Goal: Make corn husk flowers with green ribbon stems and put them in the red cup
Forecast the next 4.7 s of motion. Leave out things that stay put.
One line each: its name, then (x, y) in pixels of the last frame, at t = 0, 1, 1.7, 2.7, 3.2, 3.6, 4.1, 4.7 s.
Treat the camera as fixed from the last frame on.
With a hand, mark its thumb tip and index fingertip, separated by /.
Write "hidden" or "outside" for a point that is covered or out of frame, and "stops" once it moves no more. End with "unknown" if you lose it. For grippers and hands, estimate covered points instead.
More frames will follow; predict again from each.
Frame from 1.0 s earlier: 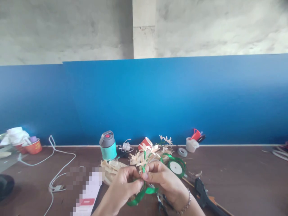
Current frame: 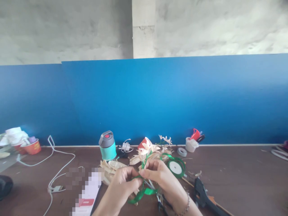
corn husk flower sprig with green stem: (145, 157) (147, 179) (147, 156) (146, 158) (146, 159) (149, 160) (144, 157) (144, 154)
green satin ribbon: (143, 192) (143, 205) (152, 190) (148, 193) (143, 194) (148, 193) (149, 194) (152, 195)
left hand: (142, 178)/(139, 181) (146, 197)/(141, 191) (144, 167)/(141, 175) (143, 171)/(139, 177) (137, 171)/(136, 180) (142, 173)/(139, 180) (144, 176)/(138, 183) (141, 173)/(138, 180)
right hand: (138, 172)/(143, 174) (142, 197)/(141, 196) (141, 164)/(142, 172) (139, 167)/(141, 173) (137, 165)/(140, 173) (139, 169)/(139, 171) (138, 170)/(141, 174) (138, 166)/(143, 173)

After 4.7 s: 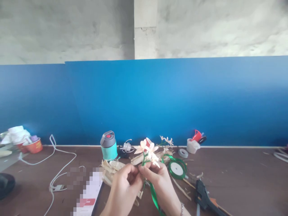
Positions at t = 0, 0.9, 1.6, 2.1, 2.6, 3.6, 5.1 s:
green satin ribbon: (154, 196) (155, 194) (149, 196) (154, 188) (154, 194) (154, 190) (144, 186)
left hand: (143, 174)/(140, 180) (145, 178)/(141, 180) (139, 167)/(135, 175) (139, 164)/(136, 171) (143, 176)/(138, 181) (138, 165)/(136, 174) (140, 174)/(142, 178)
right hand: (140, 167)/(145, 174) (140, 174)/(146, 180) (142, 169)/(139, 165) (140, 169)/(142, 176) (140, 170)/(143, 173) (141, 171)/(142, 173) (140, 164)/(146, 174)

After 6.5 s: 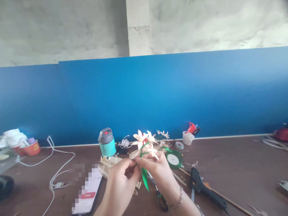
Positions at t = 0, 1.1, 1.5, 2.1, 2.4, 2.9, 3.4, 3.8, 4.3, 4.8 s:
corn husk flower sprig with green stem: (144, 145) (134, 140) (137, 140) (140, 141) (141, 141) (141, 142) (143, 145) (128, 136) (128, 136) (143, 142)
green satin ribbon: (145, 178) (149, 177) (150, 176) (151, 181) (143, 176) (149, 180) (148, 179) (134, 160) (133, 161) (150, 185)
left hand: (138, 165)/(139, 172) (135, 154)/(130, 165) (134, 154)/(129, 165) (141, 160)/(136, 170) (139, 163)/(138, 168) (142, 162)/(139, 171) (136, 161)/(136, 167) (130, 152)/(129, 161) (130, 151)/(126, 164) (142, 162)/(137, 170)
right hand: (136, 158)/(140, 165) (135, 161)/(137, 162) (136, 161)/(137, 164) (139, 154)/(141, 162) (139, 153)/(141, 164) (138, 158)/(140, 163) (135, 156)/(135, 160) (134, 158)/(134, 163) (133, 159)/(137, 167) (140, 159)/(142, 163)

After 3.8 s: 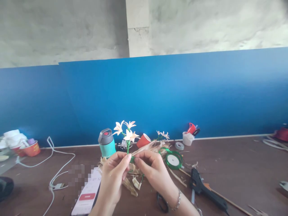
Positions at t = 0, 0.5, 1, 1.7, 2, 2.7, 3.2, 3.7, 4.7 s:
corn husk flower sprig with green stem: (127, 136) (128, 136) (143, 142) (145, 142) (135, 136) (134, 137) (145, 144) (151, 146) (138, 139)
green satin ribbon: (134, 161) (132, 161) (150, 185) (146, 178) (146, 176) (142, 169) (152, 184) (149, 178) (140, 168)
left hand: (130, 153)/(129, 162) (130, 152)/(126, 165) (142, 163)/(137, 171) (138, 164)/(140, 166) (135, 156)/(135, 163) (135, 154)/(134, 162) (143, 161)/(136, 170) (140, 163)/(141, 163) (135, 156)/(134, 161)
right hand: (134, 159)/(134, 164) (133, 159)/(136, 168) (140, 160)/(142, 163) (137, 154)/(141, 161) (134, 158)/(134, 155) (138, 167)/(134, 165) (139, 157)/(140, 161) (138, 154)/(142, 161) (137, 161)/(139, 167)

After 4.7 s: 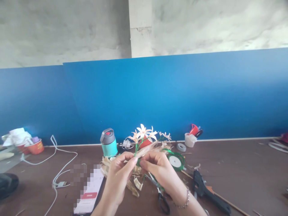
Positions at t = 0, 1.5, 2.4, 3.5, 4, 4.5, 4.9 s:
corn husk flower sprig with green stem: (140, 140) (139, 143) (143, 143) (136, 142) (142, 147) (147, 146) (150, 147)
green satin ribbon: (142, 169) (139, 173) (147, 179) (147, 172) (148, 178) (145, 174) (146, 178)
left hand: (137, 157)/(136, 161) (133, 154)/(133, 156) (138, 158)/(138, 161) (134, 155)/(133, 160) (138, 162)/(135, 167) (137, 160)/(139, 162) (138, 161)/(139, 161)
right hand: (139, 162)/(141, 168) (143, 154)/(138, 158) (143, 155)/(139, 160) (139, 156)/(139, 149) (147, 145)/(145, 148) (152, 143)/(152, 147) (152, 147)/(155, 148)

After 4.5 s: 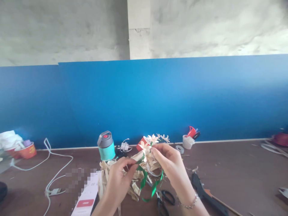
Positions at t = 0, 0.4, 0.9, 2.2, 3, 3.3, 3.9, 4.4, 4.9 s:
corn husk flower sprig with green stem: (146, 150) (149, 151) (147, 153) (146, 155) stops
green satin ribbon: (144, 180) (145, 184) (150, 185) (148, 192) (146, 193) (146, 193) (145, 193) (145, 192) (146, 189)
left hand: (136, 164)/(137, 167) (136, 166)/(138, 166) (141, 168)/(138, 173) (141, 171)/(136, 176) (140, 173)/(135, 176) (140, 172)/(134, 175) (140, 172)/(134, 175) (139, 173)/(133, 178) (139, 170)/(134, 174)
right hand: (152, 148)/(151, 151) (151, 151)/(154, 153) (151, 152)/(154, 156) (150, 153)/(151, 160) (150, 154)/(148, 158) (151, 152)/(150, 158) (150, 155)/(153, 164) (148, 155)/(155, 166) (150, 153)/(150, 162)

